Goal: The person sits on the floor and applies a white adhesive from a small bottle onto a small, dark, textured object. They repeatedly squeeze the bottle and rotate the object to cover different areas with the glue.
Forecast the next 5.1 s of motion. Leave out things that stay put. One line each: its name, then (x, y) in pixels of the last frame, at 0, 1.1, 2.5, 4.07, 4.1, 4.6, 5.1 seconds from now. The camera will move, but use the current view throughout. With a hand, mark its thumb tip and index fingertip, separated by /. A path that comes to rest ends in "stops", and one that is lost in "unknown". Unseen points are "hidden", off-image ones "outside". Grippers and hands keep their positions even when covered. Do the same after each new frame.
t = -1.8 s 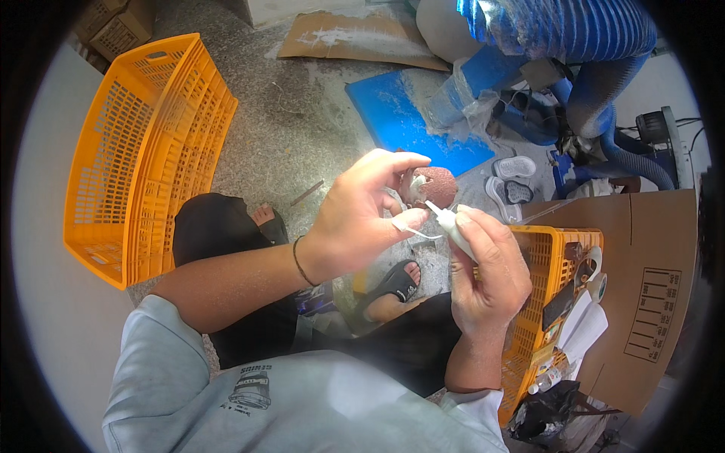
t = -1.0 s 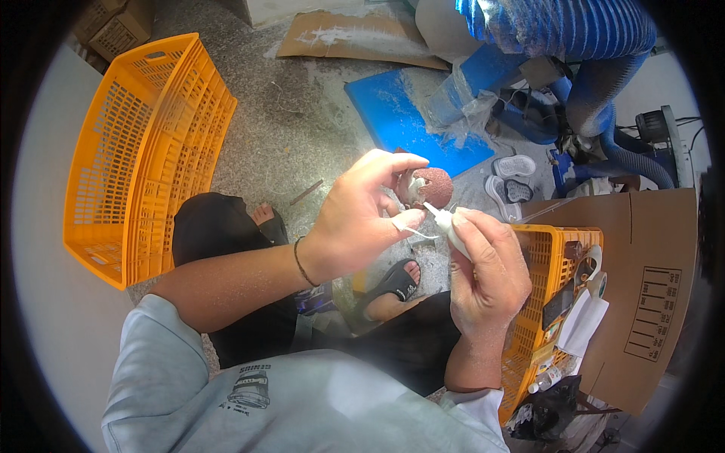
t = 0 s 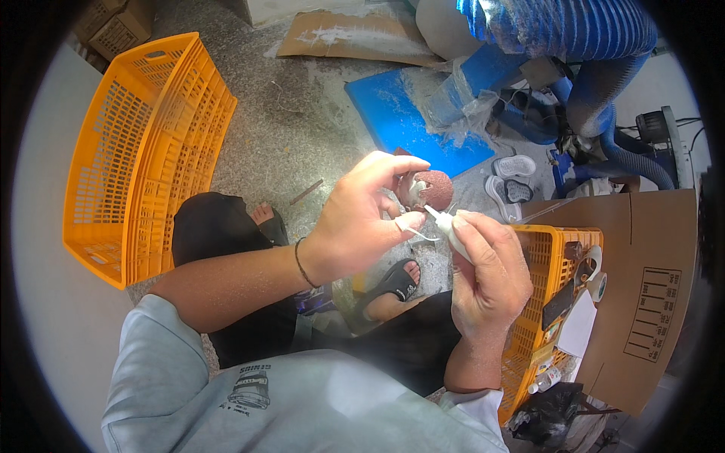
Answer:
reddish-brown sandpaper-covered sanding head: (429, 190) (429, 191) (441, 202) stops
small white glue bottle with tethered cap: (457, 236) (457, 236) (479, 227) (470, 234) stops
left hand: (421, 218)/(426, 168) (422, 219)/(428, 169) (425, 231)/(441, 174) (422, 226)/(443, 179) (422, 225)/(444, 179) (417, 228)/(443, 186) (420, 228)/(444, 186)
right hand: (458, 245)/(458, 220) (458, 248)/(460, 221) (442, 228)/(473, 213) (434, 231)/(465, 221) stops

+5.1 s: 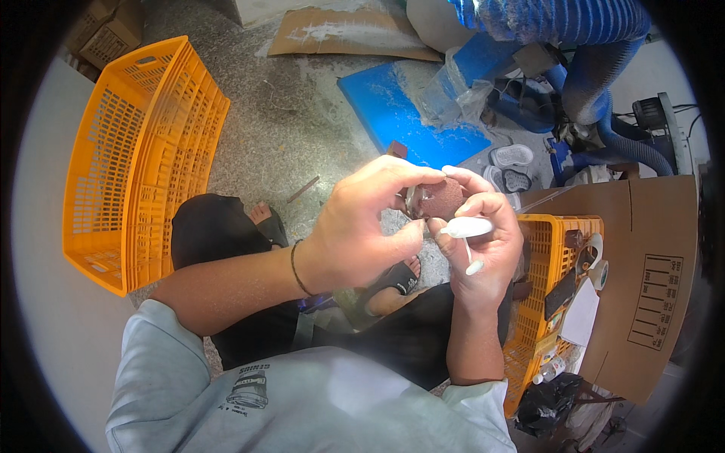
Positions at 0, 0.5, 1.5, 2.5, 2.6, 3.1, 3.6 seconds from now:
reddish-brown sandpaper-covered sanding head: (435, 198) (434, 198) (433, 198) (434, 195) (436, 194) (432, 189) (431, 182)
small white glue bottle with tethered cap: (468, 228) (465, 226) (464, 226) (466, 223) (468, 221) (504, 207) (467, 233)
left hand: (416, 222)/(438, 178) (413, 223)/(436, 178) (412, 223)/(439, 179) (413, 222)/(440, 174) (416, 220)/(440, 174) (424, 217)/(432, 162) (420, 215)/(434, 161)
right hand: (432, 229)/(462, 216) (430, 227)/(457, 218) (430, 227)/(455, 218) (432, 225)/(455, 215) (433, 222)/(459, 209) (479, 213)/(488, 193) (451, 233)/(466, 215)

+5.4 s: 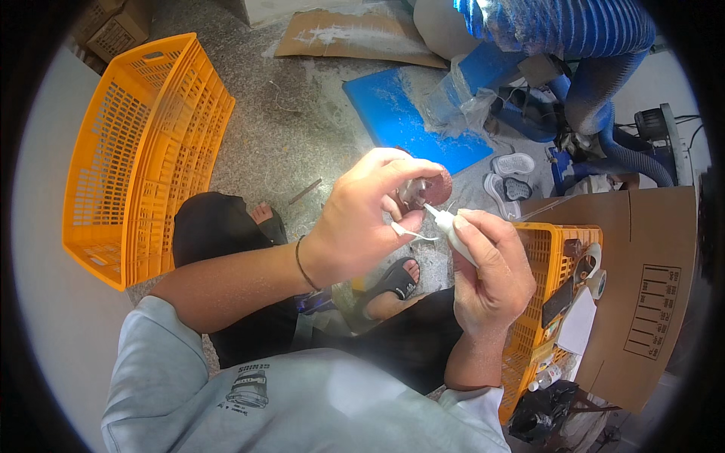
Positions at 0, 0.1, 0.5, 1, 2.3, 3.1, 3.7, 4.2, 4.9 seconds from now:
reddish-brown sandpaper-covered sanding head: (428, 189) (428, 189) (427, 189) (427, 189) (438, 198) (443, 204) stops
small white glue bottle with tethered cap: (459, 237) (459, 237) (459, 237) hidden (486, 232) (480, 231) (473, 235) stops
left hand: (417, 213)/(440, 174) (415, 213)/(441, 174) (413, 212)/(439, 174) (413, 214)/(439, 175) (421, 227)/(440, 174) (420, 231)/(449, 183) (418, 227)/(455, 182) (416, 229)/(453, 185) (417, 229)/(446, 186)

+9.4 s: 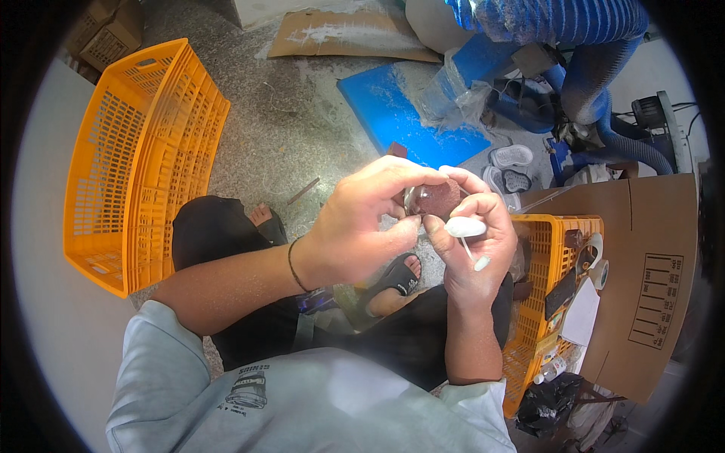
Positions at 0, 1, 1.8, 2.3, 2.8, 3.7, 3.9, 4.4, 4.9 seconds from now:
reddish-brown sandpaper-covered sanding head: (433, 198) (435, 195) (434, 192) (428, 185) (427, 185) (422, 187) (422, 188) (422, 190) (427, 193)
small white glue bottle with tethered cap: (466, 226) (465, 223) (491, 219) (464, 234) (464, 234) (458, 235) (457, 236) (457, 235) (463, 236)
left hand: (412, 222)/(439, 177) (411, 219)/(438, 177) (427, 219)/(437, 162) (423, 213)/(433, 163) (422, 213)/(433, 165) (414, 211)/(435, 173) (411, 210)/(434, 174) (416, 214)/(433, 177) (420, 217)/(434, 173)
right hand: (429, 224)/(455, 217) (431, 221)/(455, 215) (458, 223)/(481, 200) (449, 234)/(464, 211) (450, 233)/(461, 212) (452, 240)/(455, 217) (452, 242)/(455, 217) (453, 242)/(454, 218) (455, 248)/(460, 218)

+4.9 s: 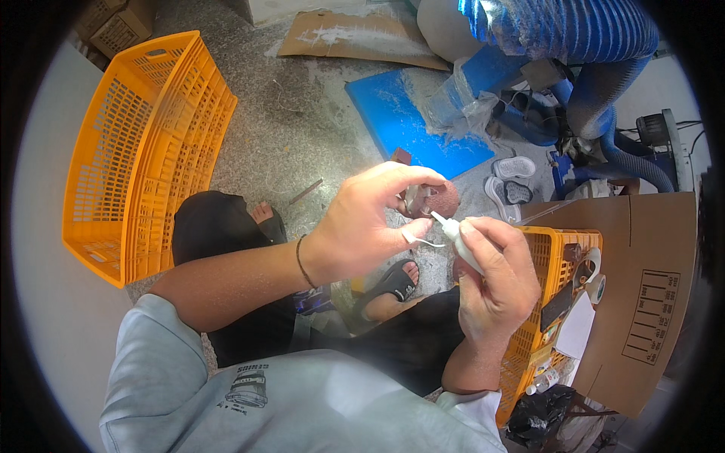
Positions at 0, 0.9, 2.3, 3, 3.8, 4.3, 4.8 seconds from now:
small white glue bottle with tethered cap: (466, 245) (463, 246) (474, 233) (467, 227) (453, 216) (457, 202) (462, 197)
left hand: (424, 224)/(441, 181) (419, 224)/(440, 182) (422, 235)/(450, 186) (420, 229)/(441, 183) (422, 225)/(434, 172) (407, 191)/(419, 165) (406, 189)/(415, 166)
right hand: (458, 256)/(464, 227) (460, 253)/(463, 227) (445, 234)/(464, 222) (436, 228)/(458, 215) (425, 213)/(444, 205) (432, 203)/(448, 195) (437, 198)/(446, 192)

